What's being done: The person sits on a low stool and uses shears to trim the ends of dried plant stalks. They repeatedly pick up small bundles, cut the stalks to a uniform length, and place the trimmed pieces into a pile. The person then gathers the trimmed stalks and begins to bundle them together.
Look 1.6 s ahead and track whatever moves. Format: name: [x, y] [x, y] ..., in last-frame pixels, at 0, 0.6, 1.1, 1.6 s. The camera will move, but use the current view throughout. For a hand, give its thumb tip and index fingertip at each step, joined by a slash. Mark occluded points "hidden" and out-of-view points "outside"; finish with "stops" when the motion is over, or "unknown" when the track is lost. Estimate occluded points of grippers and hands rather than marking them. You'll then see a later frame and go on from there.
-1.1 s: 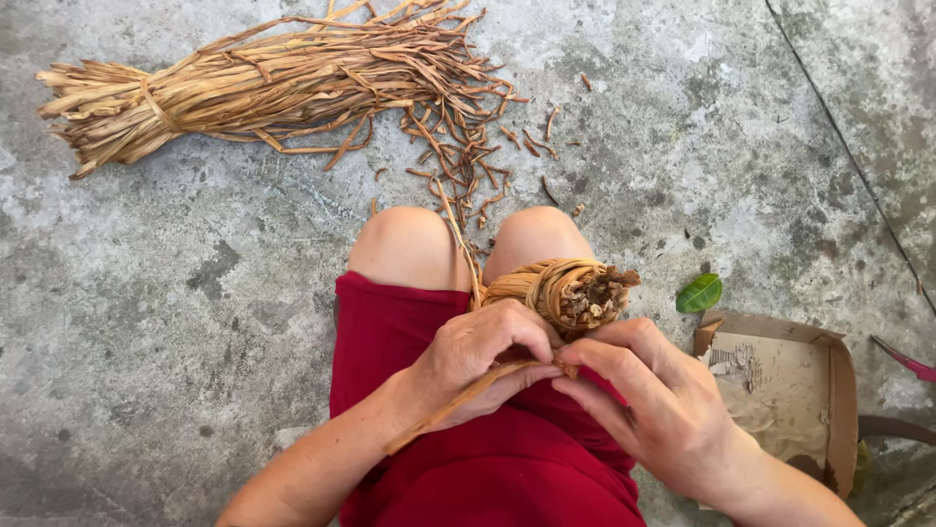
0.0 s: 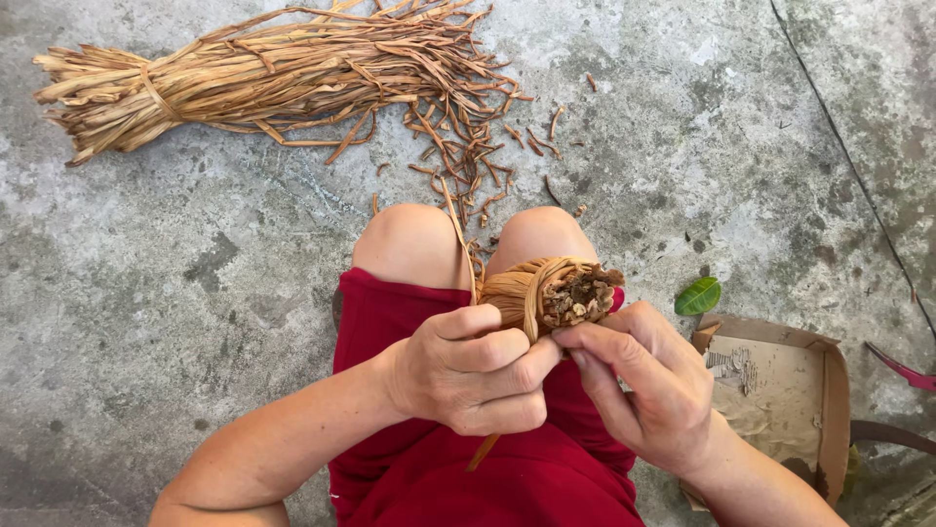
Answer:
dried stalk tying strand: [532, 325] [543, 321] [545, 336] [557, 338]
left hand: [533, 380]/[513, 391] [552, 350]/[533, 375] [557, 356]/[536, 371] [538, 347]/[509, 340]
right hand: [579, 346]/[571, 329] [591, 347]/[582, 319] [587, 362]/[584, 330] [610, 368]/[593, 330]

